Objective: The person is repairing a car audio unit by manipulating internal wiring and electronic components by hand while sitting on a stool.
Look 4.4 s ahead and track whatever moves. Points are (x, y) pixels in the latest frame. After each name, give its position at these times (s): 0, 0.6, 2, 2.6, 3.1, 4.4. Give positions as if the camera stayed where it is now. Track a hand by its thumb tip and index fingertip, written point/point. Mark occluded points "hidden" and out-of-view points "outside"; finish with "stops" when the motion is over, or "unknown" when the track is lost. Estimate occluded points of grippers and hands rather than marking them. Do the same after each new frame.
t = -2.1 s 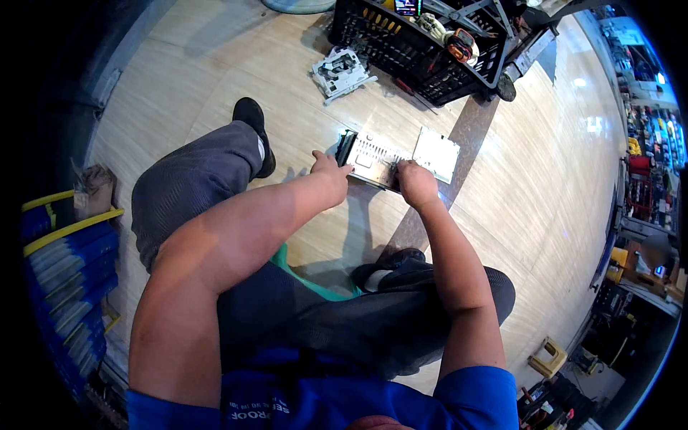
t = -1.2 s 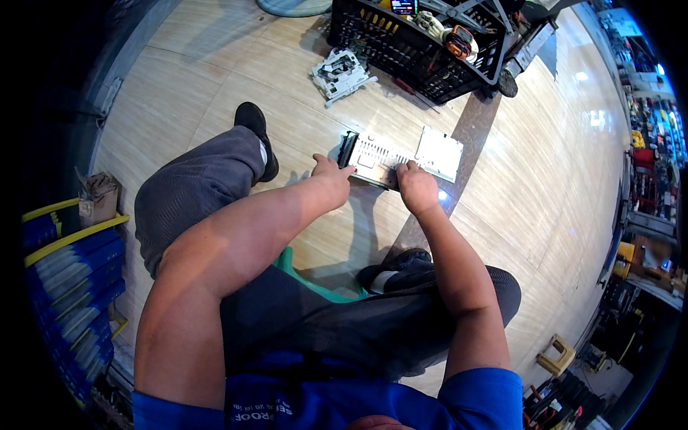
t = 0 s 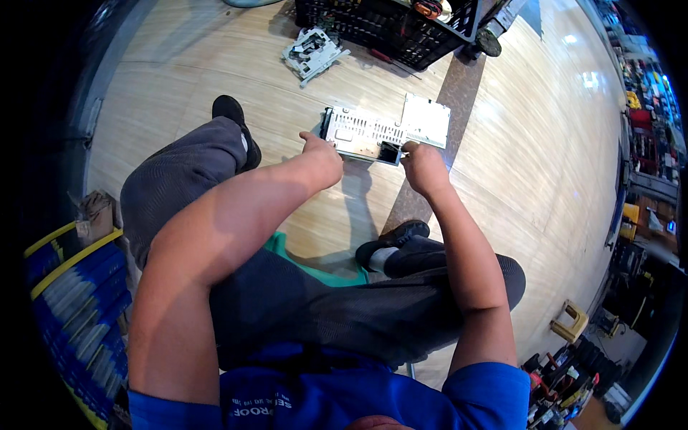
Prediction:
right hand: (410, 159)/(405, 152) (403, 151)/(401, 148) (394, 148)/(394, 148) (396, 144)/(395, 139) (396, 143)/(393, 135) (400, 144)/(400, 139)

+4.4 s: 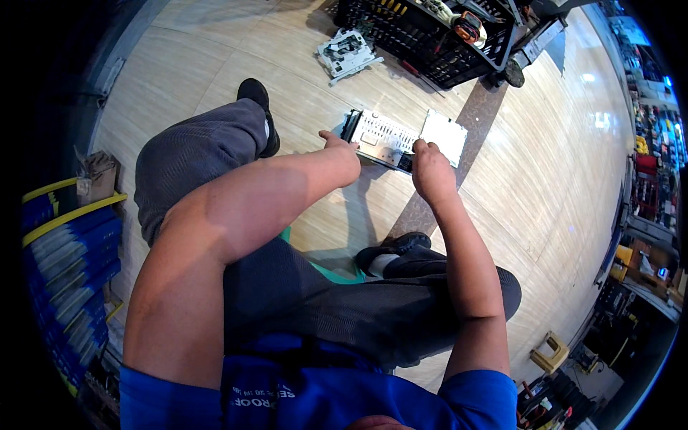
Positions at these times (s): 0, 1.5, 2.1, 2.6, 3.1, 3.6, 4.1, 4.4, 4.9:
left hand: (330, 180)/(342, 167) (328, 184)/(341, 168) (327, 183)/(342, 167) (330, 182)/(344, 166) (329, 181)/(344, 166) (374, 148)/(376, 145) (397, 149)/(398, 145) (399, 145)/(397, 142) (403, 145)/(399, 142)

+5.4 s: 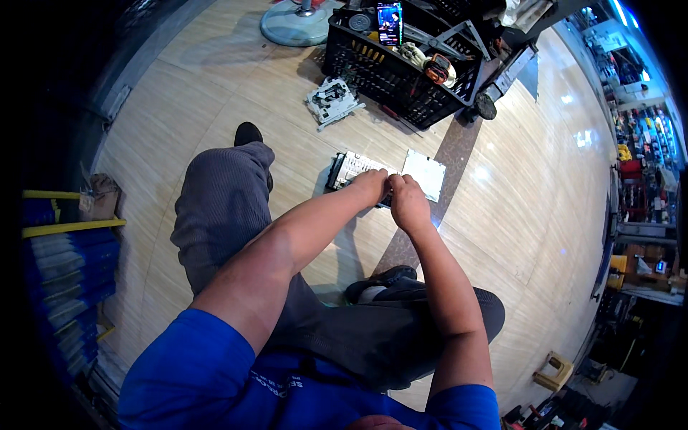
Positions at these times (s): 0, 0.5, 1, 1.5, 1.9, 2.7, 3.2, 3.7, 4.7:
left hand: (385, 184)/(381, 181) (387, 185)/(382, 181) (387, 186)/(381, 182) (388, 186)/(383, 181) (386, 184)/(382, 181) (387, 186)/(381, 182) (387, 188)/(384, 187) (382, 181)/(382, 180) (462, 155)/(465, 165)
right hand: (395, 189)/(394, 182) (397, 191)/(394, 186) (398, 190)/(398, 184) (397, 192)/(396, 183) (393, 190)/(393, 182) (401, 196)/(400, 184) (407, 198)/(406, 194) (419, 191)/(421, 191) (465, 163)/(466, 158)

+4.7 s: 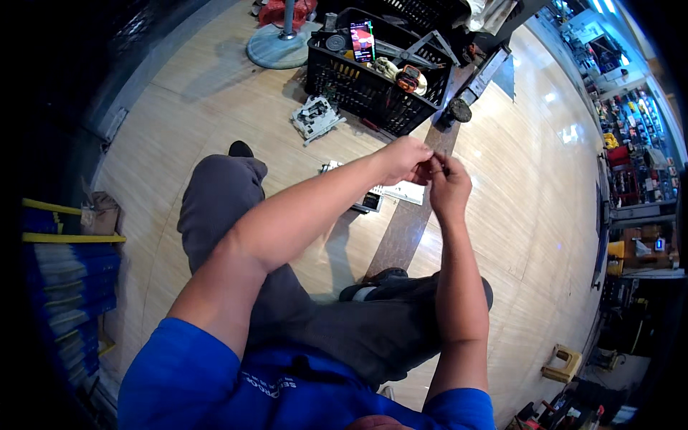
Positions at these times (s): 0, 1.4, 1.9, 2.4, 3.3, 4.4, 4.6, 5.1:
thin metal tweezers: hidden (413, 136) (414, 140) (414, 136) (395, 170) (389, 183) (390, 183) (401, 178)
left hand: (432, 151)/(436, 160) (386, 131)/(387, 142) (388, 134)/(387, 145) (388, 129)/(390, 141) (314, 206)/(326, 195) (308, 214)/(322, 199) (310, 213)/(321, 201) (313, 210)/(321, 200)
right hand: (434, 158)/(435, 154) (391, 138)/(391, 140) (394, 142)/(395, 143) (395, 136)/(394, 139) (394, 181)/(398, 183) (392, 185)/(396, 187) (391, 185)/(396, 187) (390, 187)/(392, 194)

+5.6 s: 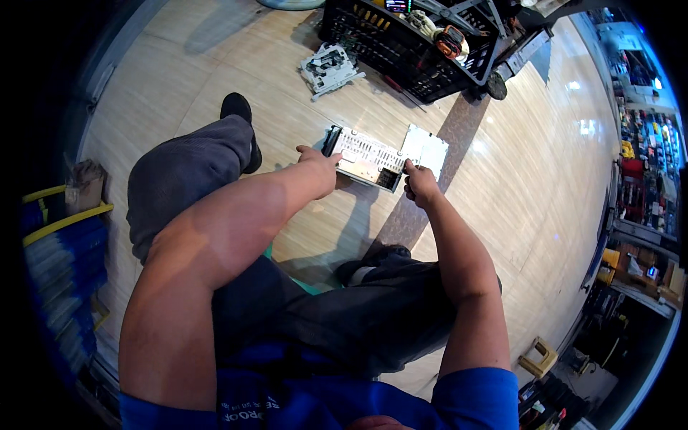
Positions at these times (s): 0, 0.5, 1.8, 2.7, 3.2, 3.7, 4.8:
thin metal tweezers: (420, 157) (422, 160) (413, 148) (422, 147) (428, 146) (433, 150) (414, 163)
right hand: (406, 159)/(403, 171) (410, 161)/(407, 176) (408, 159)/(412, 162) (410, 157)/(406, 173) (429, 158)/(433, 161) (446, 157)/(451, 155) (428, 169)/(427, 166)

